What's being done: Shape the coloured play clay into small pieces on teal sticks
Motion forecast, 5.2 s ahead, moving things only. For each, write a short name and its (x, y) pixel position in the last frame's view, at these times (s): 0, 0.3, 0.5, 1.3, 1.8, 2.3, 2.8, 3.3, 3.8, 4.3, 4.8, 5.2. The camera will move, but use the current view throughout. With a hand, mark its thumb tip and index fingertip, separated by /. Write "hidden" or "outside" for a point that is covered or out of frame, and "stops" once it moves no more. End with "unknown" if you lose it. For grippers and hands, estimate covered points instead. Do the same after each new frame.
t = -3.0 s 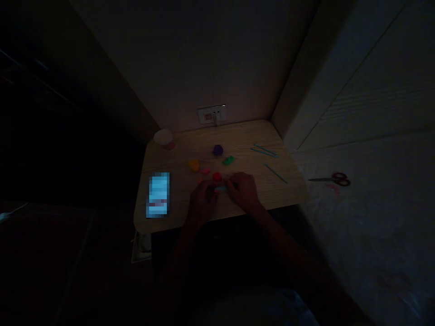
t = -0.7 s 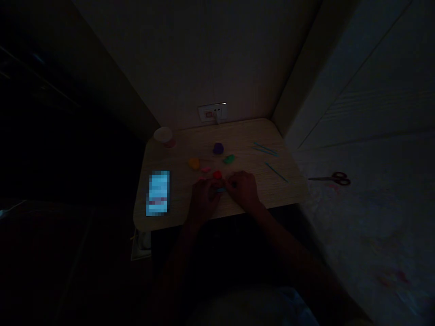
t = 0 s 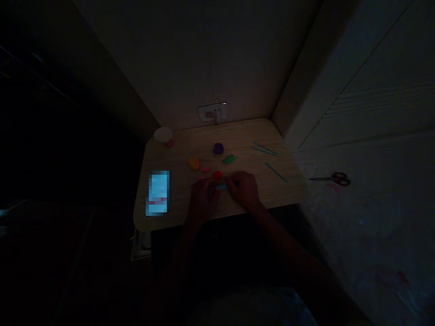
right hand: (226, 178)/(229, 187) (224, 180)/(227, 188) (223, 180)/(227, 188) (224, 180)/(228, 187) (224, 178)/(228, 187) (232, 179)/(230, 184) (230, 190)/(229, 194) (224, 194)/(221, 195) (222, 195)/(220, 196) (225, 194)/(223, 196) (224, 196)/(222, 197) (228, 191)/(226, 192)

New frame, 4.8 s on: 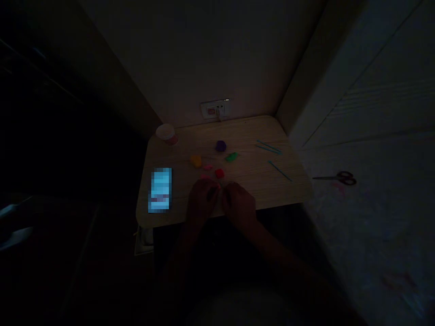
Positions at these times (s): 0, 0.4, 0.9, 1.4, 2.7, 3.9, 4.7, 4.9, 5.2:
right hand: (225, 194)/(224, 195) (230, 189)/(228, 190) (233, 183)/(231, 187) (235, 187)/(228, 188) (234, 190)/(230, 195) (234, 191)/(235, 194) (228, 198)/(228, 202) stops

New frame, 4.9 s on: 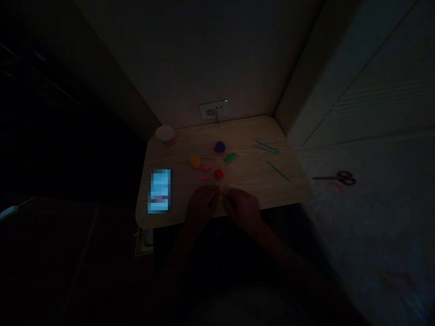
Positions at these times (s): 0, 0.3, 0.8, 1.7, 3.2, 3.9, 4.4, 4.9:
flat teal sculpting tool: (224, 191) (225, 191) (225, 190) (236, 183) (236, 174) (232, 169) (232, 172) (232, 182)
small pink clay piece: (220, 191) (220, 190) (220, 190) (222, 190) (231, 188) (226, 187) (224, 187) (222, 186)
left hand: (218, 195)/(222, 192) (217, 195)/(222, 192) (217, 194)/(221, 192) (221, 193)/(224, 193) (231, 193)/(233, 191) (224, 189)/(229, 188) (223, 188)/(224, 189) (222, 187)/(224, 189)
right hand: (227, 199)/(228, 203) (227, 198)/(227, 202) (229, 197)/(229, 201) (242, 186)/(245, 189) (239, 174)/(245, 178) (238, 173)/(240, 176) (237, 175)/(240, 177) (238, 187)/(239, 188)

